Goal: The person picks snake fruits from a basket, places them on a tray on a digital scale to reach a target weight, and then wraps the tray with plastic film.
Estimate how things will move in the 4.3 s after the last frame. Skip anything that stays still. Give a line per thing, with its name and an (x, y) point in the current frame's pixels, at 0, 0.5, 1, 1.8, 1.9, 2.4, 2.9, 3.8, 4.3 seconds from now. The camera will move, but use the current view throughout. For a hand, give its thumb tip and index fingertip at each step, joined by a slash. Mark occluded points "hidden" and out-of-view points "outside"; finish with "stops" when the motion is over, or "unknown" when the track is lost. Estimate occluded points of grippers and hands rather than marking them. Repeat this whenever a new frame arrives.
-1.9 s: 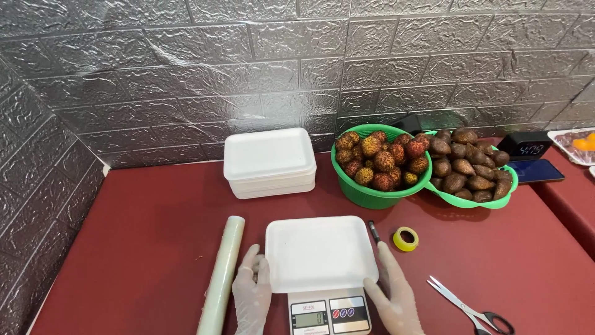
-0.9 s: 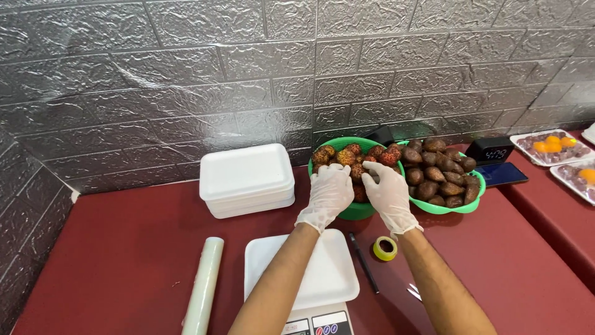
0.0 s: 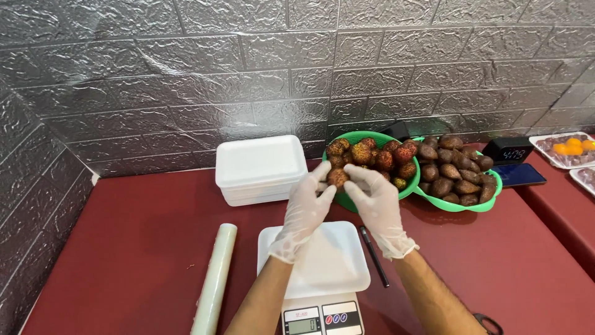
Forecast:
brown-orange rambutan: (337, 178) (314, 216) (311, 227) (308, 234) stops
left hand: (337, 186)/(332, 162) (311, 228)/(307, 203) (306, 238)/(303, 215) (304, 247)/(301, 224) (305, 247)/(302, 224) (305, 248)/(300, 222) (308, 230)/(302, 211) (344, 163)/(346, 146) (350, 158)/(351, 147)
right hand: (346, 183)/(348, 165) (321, 223)/(321, 205) (320, 234)/(319, 216) (320, 241)/(313, 223) (320, 242)/(313, 223) (319, 242)/(312, 224) (332, 226)/(325, 213) (366, 159)/(369, 142) (366, 158)/(366, 135)

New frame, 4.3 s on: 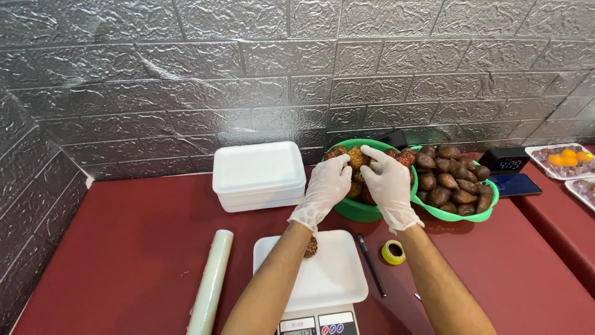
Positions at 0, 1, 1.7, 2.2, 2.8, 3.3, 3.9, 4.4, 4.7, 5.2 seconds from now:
large yellow-orange rambutan: (357, 158) (312, 246) (311, 273) stops
dark red rambutan: (366, 195) (366, 195) (366, 195) (366, 195) (366, 195) (369, 194) (371, 193) (379, 190) (375, 192) (344, 218)
left hand: (348, 166)/(348, 155) (310, 261)/(305, 232) (308, 287)/(303, 260) (309, 289)/(303, 263) (323, 241)/(322, 230) (348, 196)/(350, 179) (362, 201)/(366, 185) (372, 200)/(376, 182) (373, 199)/(373, 174) (334, 222)/(346, 204)
right hand: (364, 167)/(364, 144) (318, 263)/(320, 231) (315, 288)/(313, 257) (315, 289)/(314, 261) (356, 226)/(352, 214) (358, 200)/(352, 174) (368, 199)/(365, 179) (377, 194)/(379, 180) (381, 202)/(379, 178) (354, 217)/(352, 205)

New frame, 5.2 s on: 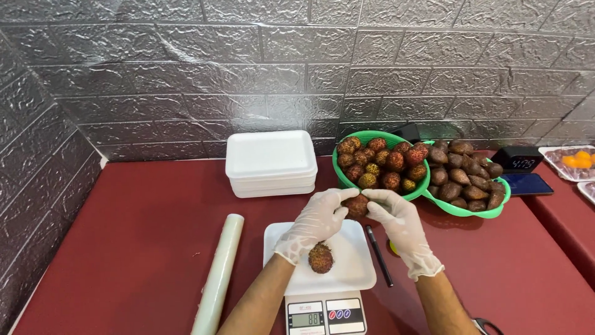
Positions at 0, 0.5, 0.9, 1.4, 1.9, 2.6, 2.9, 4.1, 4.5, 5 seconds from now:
dark red rambutan: (356, 206) (338, 223) (339, 229) (339, 232) stops
bright red rambutan: (414, 156) (414, 156) (414, 156) (414, 156) (414, 156) (414, 155) (415, 155) (349, 252) (347, 260) (348, 261)
left hand: (347, 209)/(359, 191) (330, 228)/(335, 211) (329, 234)/(332, 215) (331, 235)/(334, 218) (364, 187)/(369, 181) (397, 163)/(404, 147) (394, 159)/(404, 145) (339, 251)/(352, 241) (336, 262)/(345, 253) (339, 259)/(346, 249)
right hand: (367, 204)/(365, 192) (342, 233)/(343, 207) (344, 237)/(341, 214) (344, 238)/(337, 216) (402, 184)/(397, 173) (413, 165)/(414, 143) (413, 164)/(418, 144) (352, 259)/(350, 246) (348, 273)/(348, 259) (345, 276)/(351, 252)

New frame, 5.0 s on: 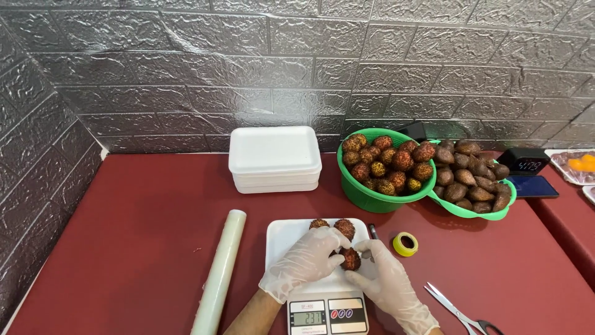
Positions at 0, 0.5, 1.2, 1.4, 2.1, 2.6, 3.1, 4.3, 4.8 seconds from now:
red-brown rambutan: (423, 153) (423, 153) (426, 149) (427, 149) (394, 163) (327, 202) (308, 218) (297, 233) (298, 234)
left hand: (342, 257)/(349, 247) (368, 187)/(376, 186) (407, 162)/(417, 146) (412, 159)/(416, 146) (381, 164)/(391, 148) (319, 200)/(323, 187) (303, 229)/(301, 209) (292, 233)/(289, 221) (296, 227)/(290, 222)
right hand: (348, 274)/(355, 251) (396, 189)/(397, 179) (421, 153)/(425, 138) (420, 157)/(425, 139) (391, 168)/(405, 149) (341, 207)/(337, 186) (320, 221)/(311, 203) (302, 250)/(300, 224) (305, 251)/(301, 220)

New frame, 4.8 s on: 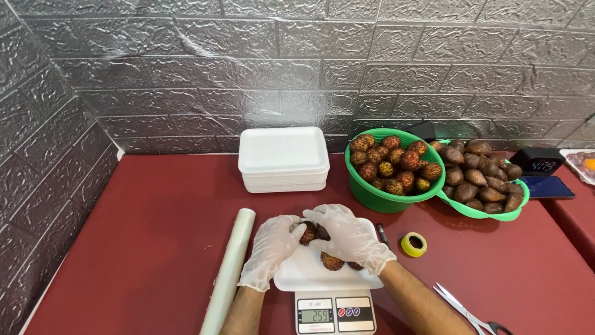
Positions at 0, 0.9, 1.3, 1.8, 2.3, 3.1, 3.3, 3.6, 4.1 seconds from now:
left hand: (304, 225)/(299, 220) (371, 155)/(373, 152) (351, 143)/(357, 132) (359, 147)/(357, 137) (361, 132)/(363, 135) (366, 139)/(364, 126) (367, 136)/(364, 125) (370, 126)/(366, 124) (394, 120)/(383, 124)
right hand: (314, 249)/(309, 219) (396, 152)/(395, 142) (392, 152)/(390, 143) (371, 147)/(364, 134) (398, 140)/(385, 132) (400, 139)/(396, 136) (391, 137)/(389, 132) (389, 142)/(393, 135) (393, 136)/(394, 126)

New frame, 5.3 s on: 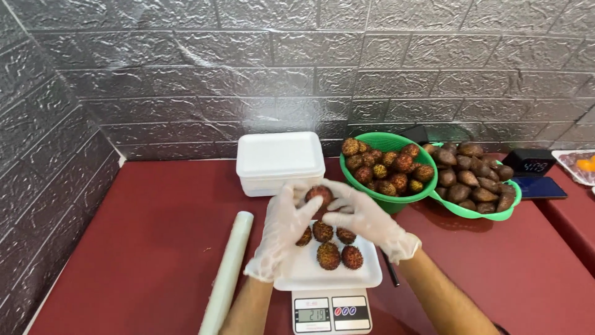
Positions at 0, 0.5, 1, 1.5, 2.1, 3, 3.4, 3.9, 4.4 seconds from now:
reddish rambutan: (319, 197) (304, 254) stops
small red rambutan: (403, 163) (403, 163) (403, 163) (403, 163) (403, 163) (401, 159) (400, 160) (371, 211) (367, 242)
left hand: (325, 201)/(309, 190) (301, 264)/(297, 252) (303, 266)/(296, 257) (294, 245)/(289, 247) (334, 200)/(327, 199) (381, 161)/(392, 155) (390, 160)/(395, 147) (372, 215)/(367, 203) (364, 250)/(359, 233)
right hand: (315, 222)/(316, 180) (304, 273)/(304, 239) (309, 275)/(305, 251) (327, 246)/(323, 228) (374, 193)/(369, 181) (401, 168)/(400, 148) (399, 170)/(406, 152) (368, 225)/(372, 196) (363, 254)/(366, 228)

